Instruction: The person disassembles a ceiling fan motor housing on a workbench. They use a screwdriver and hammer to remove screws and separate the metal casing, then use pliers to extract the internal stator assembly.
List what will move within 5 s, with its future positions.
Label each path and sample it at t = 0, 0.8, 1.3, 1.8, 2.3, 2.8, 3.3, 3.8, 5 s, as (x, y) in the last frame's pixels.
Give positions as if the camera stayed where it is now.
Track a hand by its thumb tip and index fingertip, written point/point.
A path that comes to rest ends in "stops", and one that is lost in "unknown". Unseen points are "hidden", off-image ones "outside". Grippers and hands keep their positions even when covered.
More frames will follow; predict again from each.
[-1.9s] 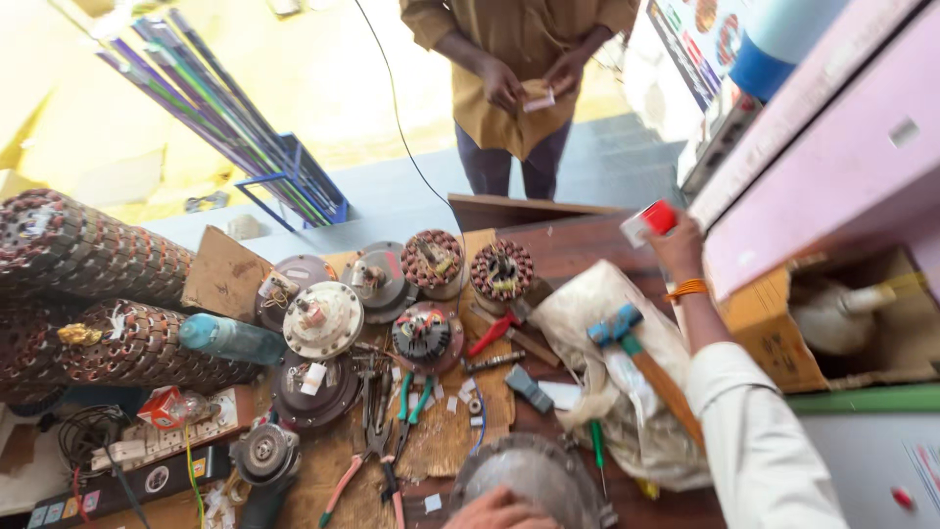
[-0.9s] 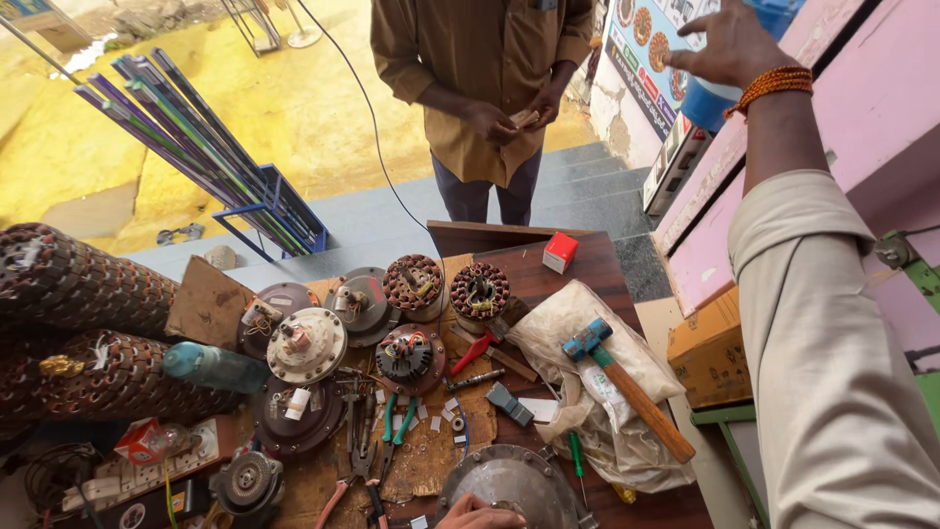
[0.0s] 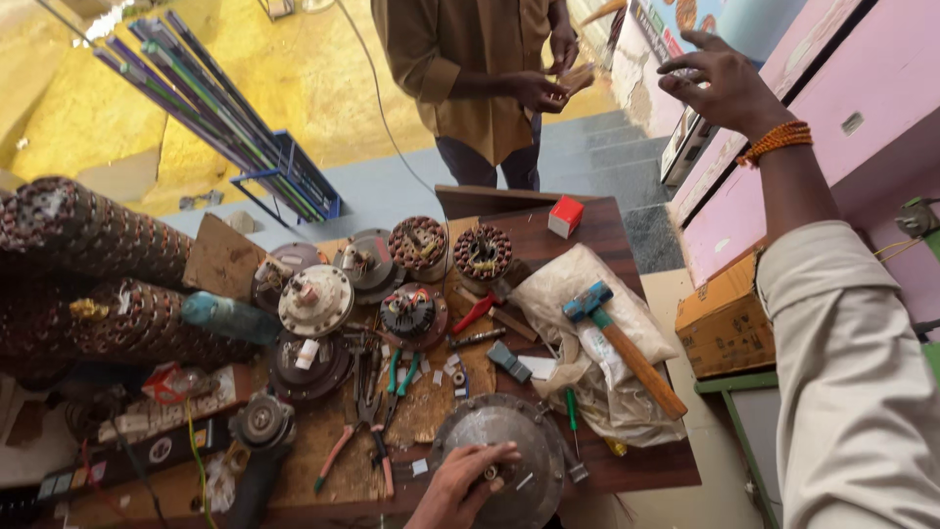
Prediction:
folded banknotes: (576, 79) (556, 171) (418, 409) outside outside outside outside outside hidden
left hand: (497, 481)/(507, 448) outside/(430, 518) outside outside outside outside outside outside outside
right hand: (656, 88)/(659, 72) (567, 152)/(573, 136) unknown

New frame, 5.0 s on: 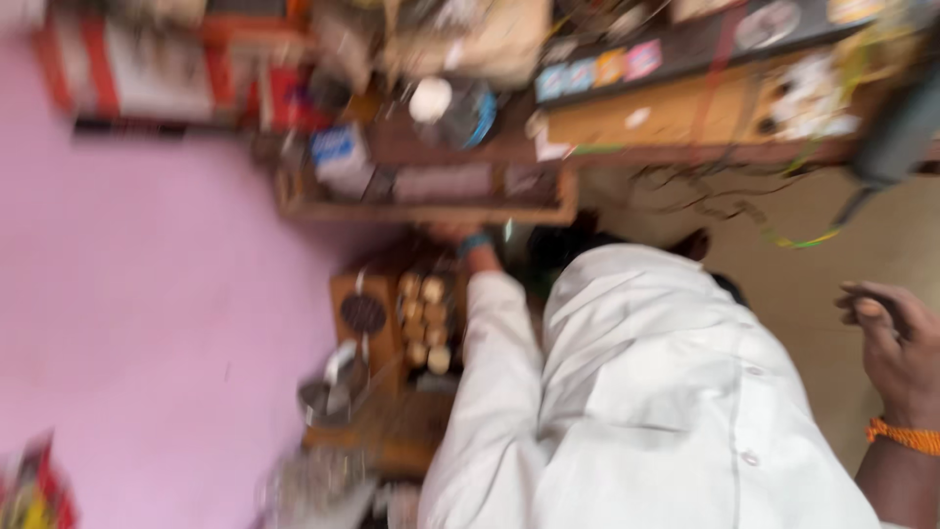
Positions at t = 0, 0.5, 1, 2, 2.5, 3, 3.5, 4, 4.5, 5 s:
left hand: (405, 215)/(408, 211) (402, 163)/(413, 146) (435, 165)/(428, 165) outside outside outside outside outside outside outside
right hand: (862, 300)/(855, 299) outside outside outside outside outside outside outside unknown

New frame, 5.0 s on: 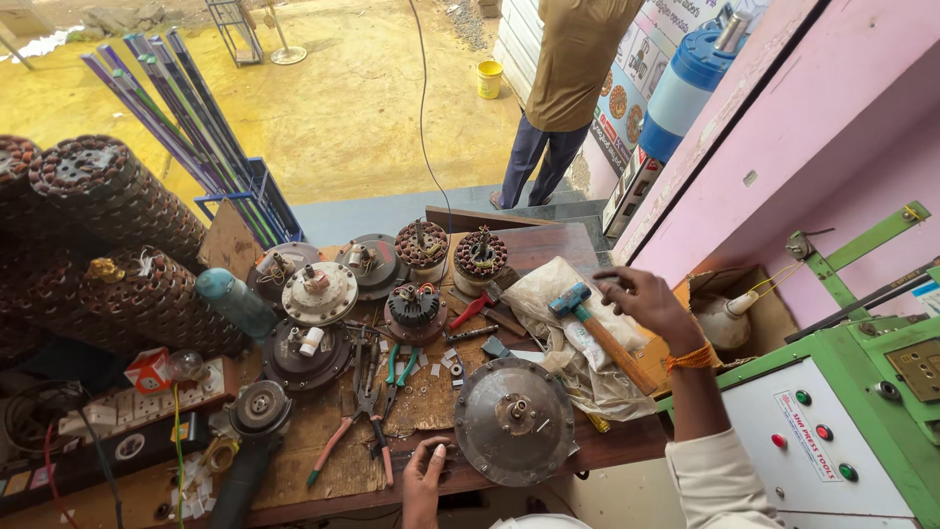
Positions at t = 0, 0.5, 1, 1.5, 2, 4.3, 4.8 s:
left hand: (442, 447)/(449, 443) (437, 433)/(438, 429) (441, 437)/(435, 430) (447, 472)/(433, 450) (437, 464)/(438, 457) (493, 373)/(499, 365) (490, 370)/(496, 360)
right hand: (606, 287)/(602, 277) (663, 359)/(659, 353) (650, 389)/(647, 383) (606, 426)/(606, 422) (574, 417)/(574, 413) unknown

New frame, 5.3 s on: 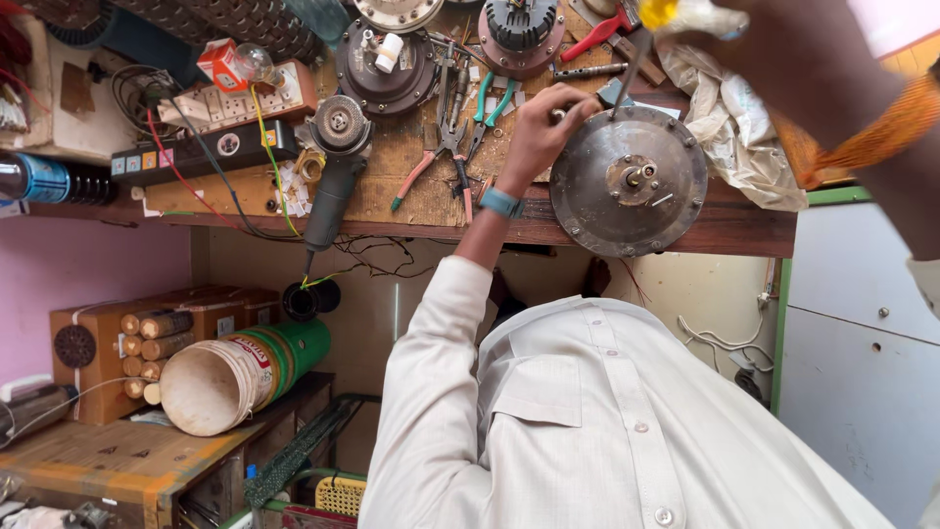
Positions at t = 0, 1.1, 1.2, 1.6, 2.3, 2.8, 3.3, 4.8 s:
long yellow-handled screwdriver: (648, 35) (790, 1) (796, 2) (772, 42) (744, 73) (711, 59) (681, 40) (883, 221)
left hand: (597, 110)/(600, 101) (646, 73)/(642, 13) (594, 93)/(591, 43) (607, 128)/(614, 102) (606, 133)/(609, 115) (610, 134)/(611, 119) (655, 203)/(655, 157) (649, 233)/(669, 211)
right hand: (668, 68)/(681, 23) outside outside (838, 14)/outside (785, 87)/(849, 27) (759, 66)/(769, 22) outside/(784, 59) outside

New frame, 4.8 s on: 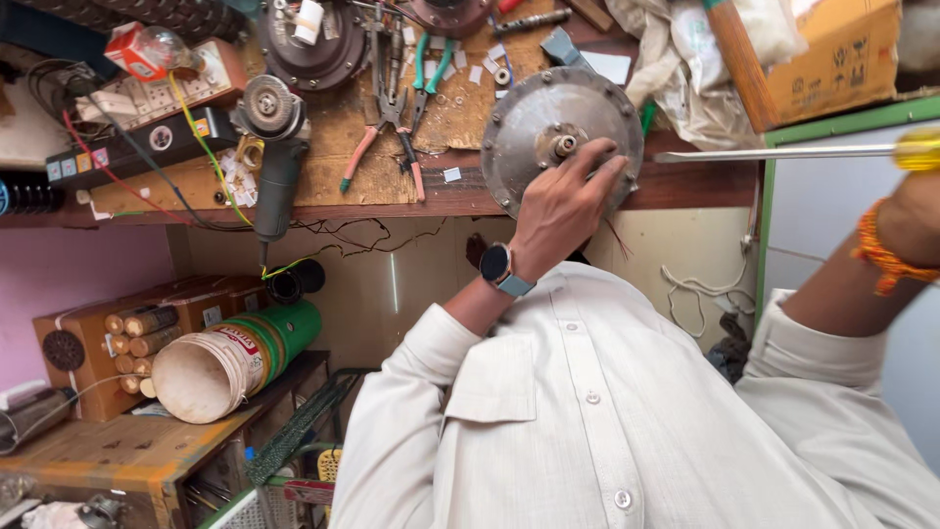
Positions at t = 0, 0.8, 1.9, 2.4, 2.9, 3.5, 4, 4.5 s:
round grey fan motor housing: (562, 145) (562, 145) (569, 158) (566, 159) (567, 149) (573, 123) stops
long yellow-handled screwdriver: (844, 151) (780, 176) (683, 143) (682, 127) (735, 215) (804, 191) (798, 166) (714, 192)
left hand: (598, 187)/(615, 161) (616, 178)/(631, 165) (601, 186)/(613, 113) (584, 182)/(586, 166) (604, 163)/(631, 72) (584, 189)/(593, 172) (616, 184)/(632, 163) (630, 185)/(625, 163)
right hand: outside outside/(895, 162) outside/(877, 215) (800, 232)/(781, 215) (865, 234)/(823, 230) outside/(925, 211) outside/(925, 152) (871, 290)/(796, 153)

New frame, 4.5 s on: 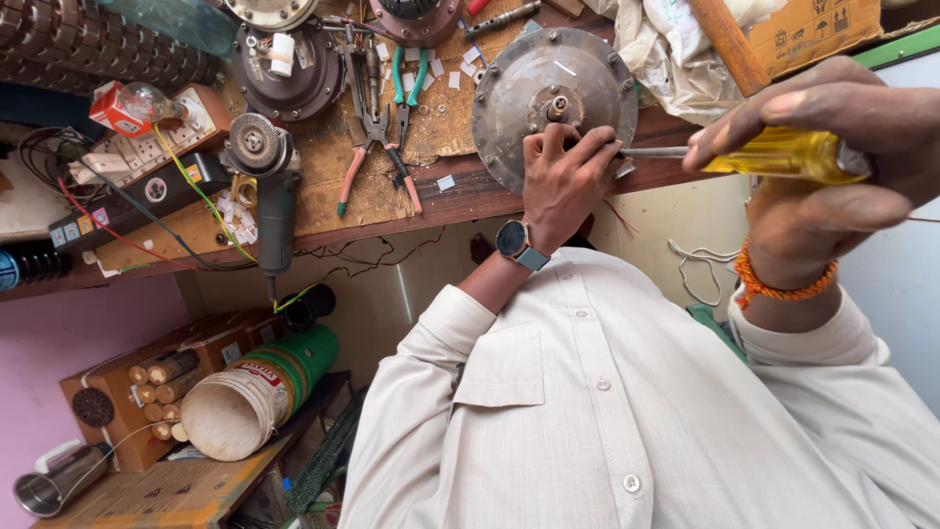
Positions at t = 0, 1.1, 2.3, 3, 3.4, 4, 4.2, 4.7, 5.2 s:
round grey fan motor housing: (555, 112) (559, 114) (553, 135) stops
long yellow-handled screwdriver: (712, 151) (586, 110) (699, 47) (590, 59) stops
blue-headed hammer with wooden handle: (720, 25) (720, 25) (720, 25) outside (739, 12) (729, 192) (783, 225) (748, 273) (739, 292)
left hand: (624, 161)/(615, 140) (580, 124)/(592, 93) (580, 94)/(531, 23) (567, 113)/(533, 34) (548, 117)/(503, 63) (563, 127)/(558, 76) (558, 126)/(548, 78) (547, 127)/(568, 92) (545, 128)/(565, 100)
right hand: (884, 228)/(787, 103) (781, 232)/(741, 214) (782, 66)/(758, 33) outside outside (771, 157)/(763, 141) (818, 176)/(843, 167) (767, 223)/(816, 209) (743, 239)/(808, 235)

